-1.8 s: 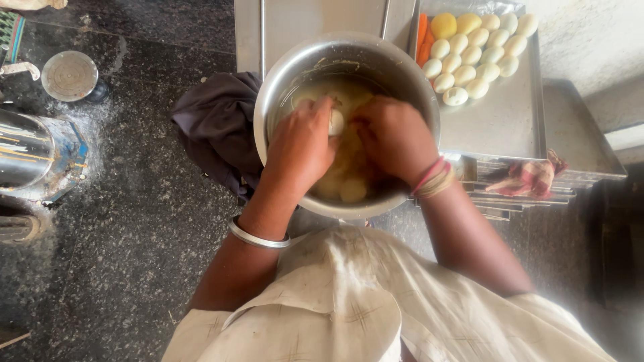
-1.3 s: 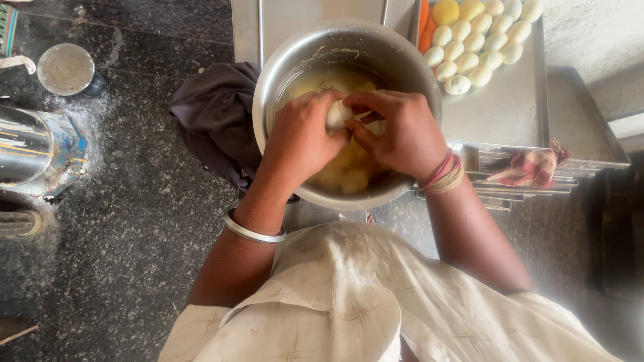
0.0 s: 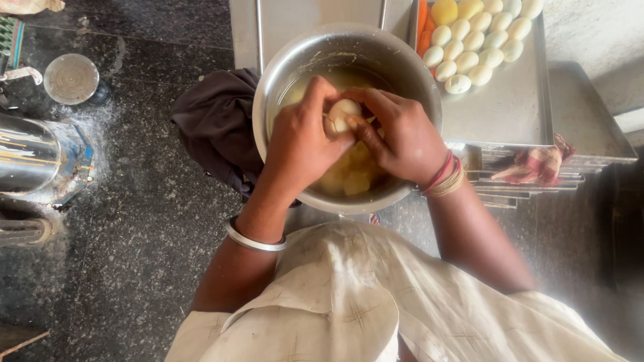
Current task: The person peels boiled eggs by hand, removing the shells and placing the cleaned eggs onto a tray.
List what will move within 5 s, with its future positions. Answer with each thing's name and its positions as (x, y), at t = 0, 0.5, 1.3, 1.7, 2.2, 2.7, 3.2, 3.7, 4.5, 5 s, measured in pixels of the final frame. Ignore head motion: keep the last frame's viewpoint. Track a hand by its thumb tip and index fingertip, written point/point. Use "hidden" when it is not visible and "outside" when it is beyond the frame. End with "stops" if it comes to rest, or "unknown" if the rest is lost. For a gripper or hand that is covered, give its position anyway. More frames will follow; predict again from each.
cream-colored boiled egg: (344, 114) (343, 116) (367, 98) (361, 105) (369, 98) (358, 126) (501, 79) (493, 81) stops
white boiled egg: hidden hidden hidden hidden hidden hidden hidden hidden (329, 186) (354, 123)
left hand: (360, 126)/(335, 99) (354, 132)/(347, 86) (356, 125)/(350, 85) (350, 113)/(346, 94) (332, 105)/(334, 79) (323, 148)/(332, 122) (344, 137)/(336, 112) (307, 87)/(308, 62) (299, 83)/(296, 61) (368, 148)/(361, 96)
right hand: (353, 123)/(346, 91) (370, 105)/(358, 80) (360, 123)/(364, 79) (359, 129)/(361, 86) (371, 121)/(367, 75) (354, 144)/(351, 127) (505, 68)/(500, 67) (354, 116)/(348, 111) (336, 198)/(345, 177) (367, 100)/(348, 129)

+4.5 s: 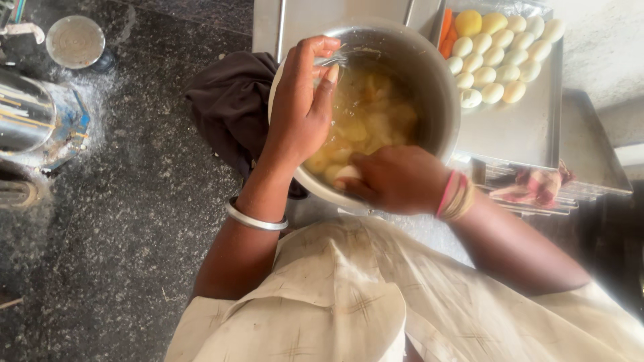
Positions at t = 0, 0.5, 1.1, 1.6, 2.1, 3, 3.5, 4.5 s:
white boiled egg: (347, 177) (386, 115) (388, 115) (395, 114) (395, 111) (390, 110) (389, 111) (383, 111)
left hand: (335, 67)/(335, 43) (398, 141)/(399, 87) (394, 141)/(401, 86) (397, 139)/(406, 79) (388, 137)/(416, 82) (388, 136)/(417, 69) (388, 131)/(409, 62) (392, 133)/(384, 86)
right hand: (353, 190)/(363, 170) (403, 92)/(376, 120) (400, 101)/(373, 112) (399, 102)/(379, 104) (387, 123)/(382, 96) (379, 128)/(386, 94) (376, 123)/(387, 102) (392, 116)/(394, 81)

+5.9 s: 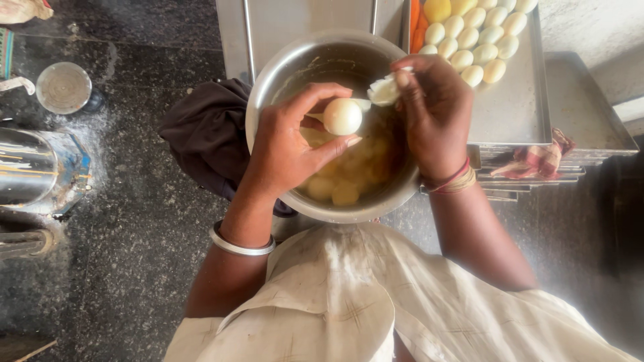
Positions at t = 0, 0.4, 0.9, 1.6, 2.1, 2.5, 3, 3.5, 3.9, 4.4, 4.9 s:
white boiled egg: (342, 117) (331, 110) (336, 117) (332, 123) (328, 116) (329, 121) (329, 134) (328, 148) (345, 137) (395, 89) (481, 100)
left hand: (354, 137)/(352, 92) (355, 130)/(328, 91) (353, 131)/(340, 92) (357, 138)/(347, 98) (348, 128)/(331, 88) (354, 128)/(333, 81) (341, 144)/(333, 113) (313, 146)/(326, 125) (325, 131)/(331, 107) (315, 145)/(322, 124) (323, 141)/(325, 125)
right hand: (402, 73)/(398, 70) (364, 96)/(353, 88) (382, 76)/(375, 73) (375, 81)/(375, 90) (348, 110)/(347, 90) (340, 133)/(332, 90) (369, 110)/(361, 95) (361, 148)/(359, 142) (350, 156)/(332, 83) (373, 115)/(374, 78) (491, 111)/(475, 84)

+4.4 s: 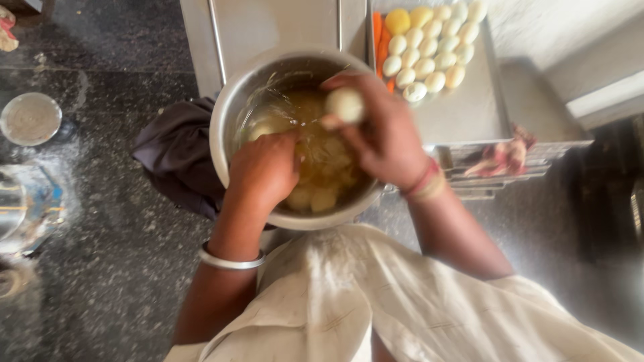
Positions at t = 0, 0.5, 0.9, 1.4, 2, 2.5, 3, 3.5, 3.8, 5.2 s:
white boiled egg: (344, 106) (443, 105) (388, 113) stops
white boiled egg: hidden hidden hidden (288, 179) (298, 135) (311, 140) (312, 138) (318, 130) (317, 128) (299, 127)
left hand: (288, 161)/(294, 140) (296, 156)/(296, 140) (250, 108)/(252, 96) (254, 103)/(232, 80) (287, 130)/(292, 102) (329, 164)/(316, 99) (329, 163)/(318, 101) (319, 154)/(323, 94) (326, 154)/(326, 95) (315, 141)/(301, 103)
right hand: (338, 128)/(334, 94) (455, 114)/(437, 91) (324, 157)/(291, 149) (299, 195)/(282, 177) (309, 139)/(299, 127) (312, 131)/(303, 129) (312, 122)/(299, 119) (314, 151)/(305, 119) (306, 156)/(308, 110) (324, 113)/(318, 108)

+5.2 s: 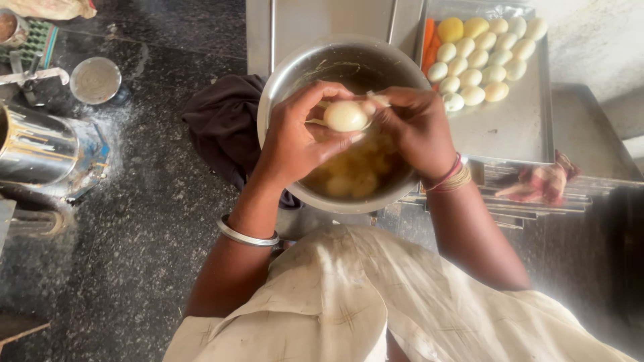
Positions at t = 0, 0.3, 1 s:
right hand: (370, 107)/(365, 101) (373, 117)/(362, 98) (370, 124)/(362, 103)

